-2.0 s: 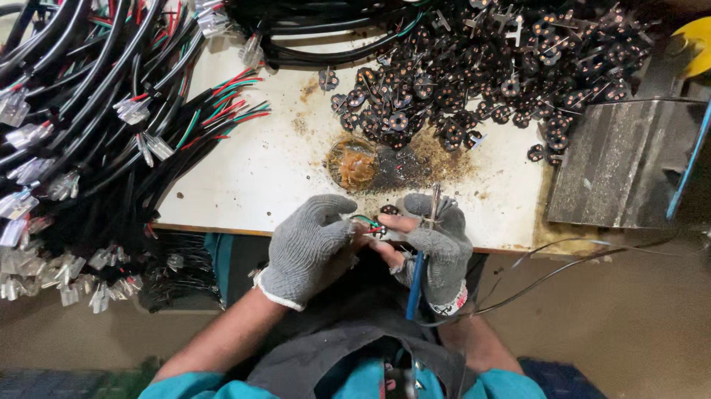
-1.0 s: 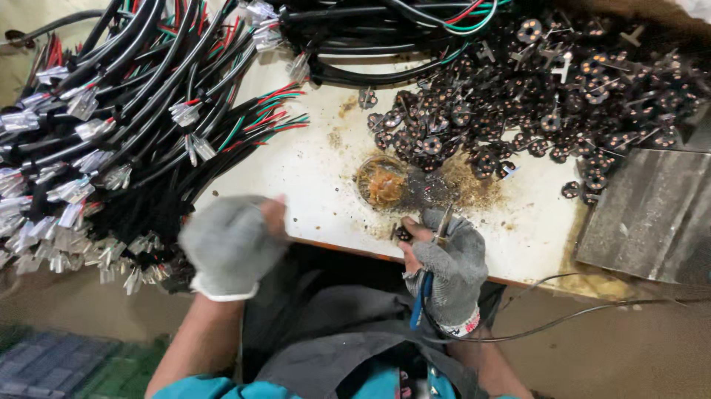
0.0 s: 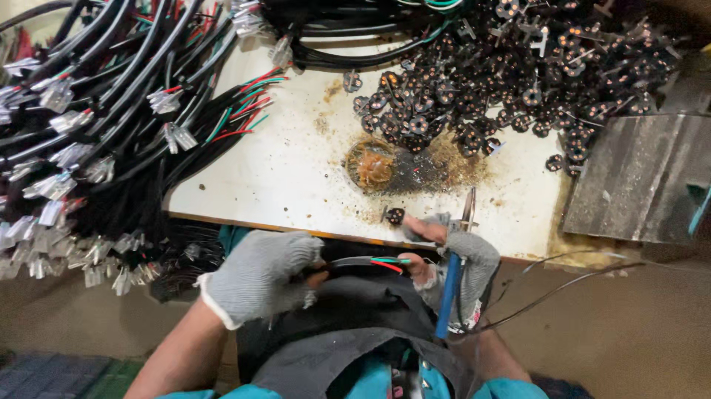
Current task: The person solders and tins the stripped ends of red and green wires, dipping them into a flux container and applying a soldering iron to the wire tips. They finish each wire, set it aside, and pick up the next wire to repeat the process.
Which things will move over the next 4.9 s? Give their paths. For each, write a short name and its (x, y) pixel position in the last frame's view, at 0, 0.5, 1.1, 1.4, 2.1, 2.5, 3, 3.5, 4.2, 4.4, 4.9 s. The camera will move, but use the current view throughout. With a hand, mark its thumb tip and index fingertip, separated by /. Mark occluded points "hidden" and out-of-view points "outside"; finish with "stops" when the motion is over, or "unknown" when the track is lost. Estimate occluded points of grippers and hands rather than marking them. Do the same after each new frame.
blue-handled soldering iron: (455, 264) (431, 267) (439, 260) (435, 257) (448, 245) (431, 244) (416, 246) (426, 267) (426, 284) (424, 284) (415, 287)
black cable with red and green wires: (328, 265) (348, 260) (346, 242) (354, 244) (315, 199) (322, 170) (305, 201) (359, 237) (364, 235) stops
small round black switch plate: (394, 216) (394, 216) (394, 216) (394, 216) (394, 216) (389, 213) (384, 218) (378, 221) stops
left hand: (323, 282)/(316, 265) (357, 289)/(367, 241) (356, 245)/(355, 248) (362, 256)/(366, 241) (336, 197)/(327, 195) (343, 176)/(332, 174) (337, 190)/(322, 191) (364, 246)/(361, 232) (371, 245)/(365, 224) stops
right hand: (407, 251)/(412, 228) (387, 265)/(403, 249) (383, 253)/(404, 241) (385, 246)/(417, 238) (407, 224)/(412, 220) (401, 218)/(410, 225) (384, 230)/(395, 226) (404, 279)/(414, 239) (401, 273)/(400, 259) (401, 274)/(399, 257) (395, 269)/(398, 272)

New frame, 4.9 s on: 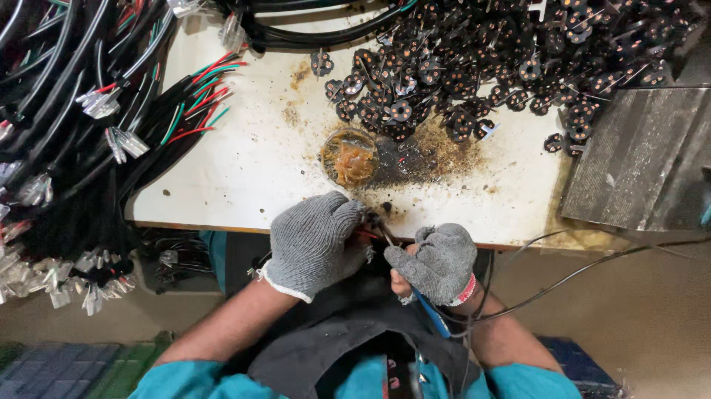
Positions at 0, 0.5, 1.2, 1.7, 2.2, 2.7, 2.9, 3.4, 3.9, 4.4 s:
blue-handled soldering iron: (413, 282) (422, 280) (414, 283) (414, 284) (448, 270) (430, 237) (423, 238) (431, 256) (418, 262) (432, 262)
left hand: (363, 241)/(355, 222) (366, 240)/(357, 221) (364, 243)/(357, 221) (364, 243)/(356, 221) (364, 241)/(355, 223) (365, 242)/(359, 217) (363, 243)/(359, 220) (364, 239)/(357, 222) (363, 240)/(354, 223) (358, 259)/(362, 244)
right hand: (390, 263)/(394, 266) (399, 269)/(396, 254) (398, 275)/(387, 264) (400, 268)/(389, 262) (413, 269)/(419, 240) (392, 229)/(408, 211) (394, 232)/(388, 220) (382, 253)/(397, 239) (375, 237)/(377, 228) (387, 250)/(388, 240)

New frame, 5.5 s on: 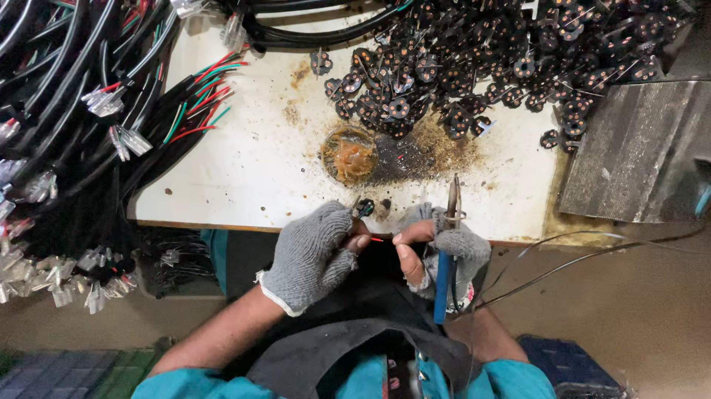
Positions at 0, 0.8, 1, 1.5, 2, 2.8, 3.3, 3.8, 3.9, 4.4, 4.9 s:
blue-handled soldering iron: (447, 253) (432, 255) (452, 264) (448, 237) (438, 244) (407, 240) (407, 240) (416, 253) (422, 264) (411, 280) (415, 277)
black cable with red and green wires: (353, 236) (354, 236) (326, 241) (303, 167) (306, 208) (355, 223) (356, 225) (356, 219) stops
small round black switch plate: (364, 207) (357, 204) (320, 206) (308, 127) (307, 165) (368, 216) stops
left hand: (364, 242)/(358, 238) (369, 247)/(357, 243) (342, 232)/(321, 239) (324, 167)/(310, 168) (325, 203)/(308, 206) (355, 243)/(349, 226) (356, 234)/(355, 218) (360, 226)/(353, 220) (361, 222)/(351, 220) (362, 229)/(352, 222) (364, 223)/(354, 218)
right hand: (393, 244)/(406, 239) (385, 242)/(413, 240) (401, 236)/(414, 233) (404, 216)/(429, 221) (395, 221)/(413, 234) (378, 220)/(383, 220) (379, 226)/(380, 215) (378, 263)/(386, 220) (384, 272)/(393, 230) (393, 258)/(399, 261) (393, 266)/(392, 256)

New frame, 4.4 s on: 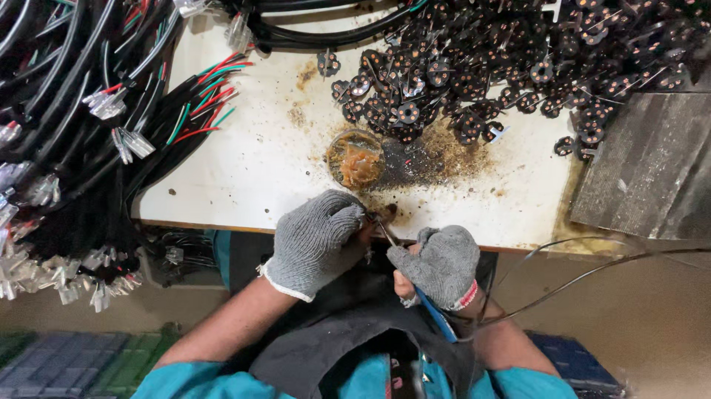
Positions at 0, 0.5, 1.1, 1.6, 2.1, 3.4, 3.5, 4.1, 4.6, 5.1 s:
blue-handled soldering iron: (414, 282) (418, 279) (426, 280) (415, 280) (424, 279) (462, 239) (465, 249) (422, 242) (414, 247) (422, 251)
small round black switch plate: hidden hidden hidden hidden hidden (428, 205) (424, 205) (392, 211) (403, 202) (400, 207)
right hand: (397, 258)/(403, 261) (397, 267)/(396, 257) (405, 273)/(400, 252) (399, 262)/(399, 262) (401, 271)/(396, 257) (446, 212)/(447, 208) (442, 215)/(446, 222) (398, 216)/(396, 209) (396, 226)/(405, 213) (399, 221)/(407, 219)

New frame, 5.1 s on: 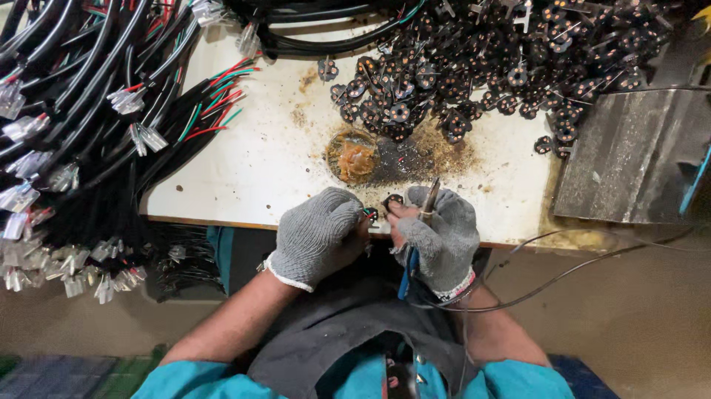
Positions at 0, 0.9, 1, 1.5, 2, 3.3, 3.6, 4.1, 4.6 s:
blue-handled soldering iron: (417, 244) (424, 237) (425, 238) (437, 245) (414, 232) (410, 234) (412, 231) (406, 188) (405, 207)
black cable with red and green wires: (360, 217) (363, 222) (363, 222) (337, 238) hidden hidden hidden hidden hidden
small round black switch plate: (371, 214) (375, 218) (375, 219) (393, 228) hidden hidden hidden hidden hidden
small round black switch plate: (394, 202) (392, 204) (392, 204) (391, 201) (386, 200) (381, 202) (382, 202) (381, 196) (381, 193)
stack of black cables with switch plates: (328, 24) (328, 24) (328, 24) (328, 24) (328, 24) outside outside outside outside
left hand: (366, 222)/(354, 219) (368, 229)/(360, 225) (367, 228)/(359, 224) (340, 258)/(341, 223) (421, 64)/(455, 43) outside outside outside outside
right hand: (394, 217)/(401, 214) (392, 215)/(398, 215) (392, 214)/(399, 213) (384, 235)/(398, 225) (402, 215)/(403, 212) (388, 214)/(395, 206) (387, 209)/(399, 201) (388, 196)/(394, 186) (385, 200)/(392, 189)

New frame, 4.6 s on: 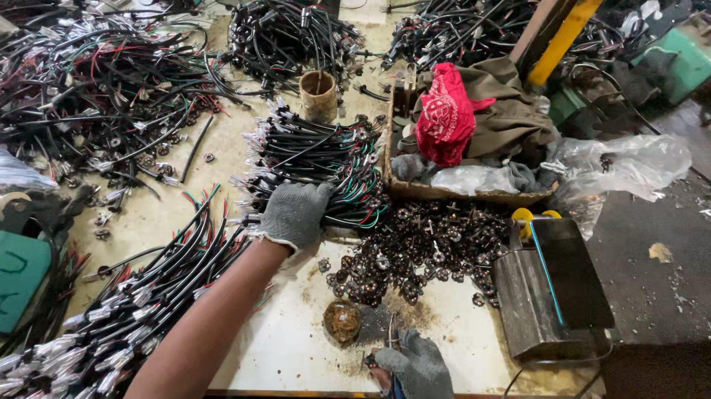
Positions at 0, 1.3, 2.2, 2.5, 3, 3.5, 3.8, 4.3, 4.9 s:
blue-handled soldering iron: (392, 371) (392, 377) (393, 384) (393, 380) (392, 384) (395, 380) (395, 379) (433, 395) outside
black cable with red and green wires: hidden hidden hidden hidden hidden hidden (244, 303) (309, 348) outside
stack of black cables with switch plates: (317, 172) (310, 140) (310, 144) (309, 143) (308, 142) (307, 149) (307, 149) (307, 149) hidden
left hand: (318, 207)/(322, 192) (323, 198)/(319, 184) (324, 196)/(324, 176) (261, 150)/(229, 128) (276, 169)/(229, 139) outside (249, 303)/(243, 295) (298, 364)/(288, 357) outside
right hand: (376, 368)/(379, 355) (370, 363)/(377, 353) (372, 368)/(379, 351) (372, 368)/(379, 351) (369, 368)/(378, 351) (368, 370)/(379, 348) (366, 370)/(380, 348) (389, 386)/(417, 357) (369, 394)/(367, 391)

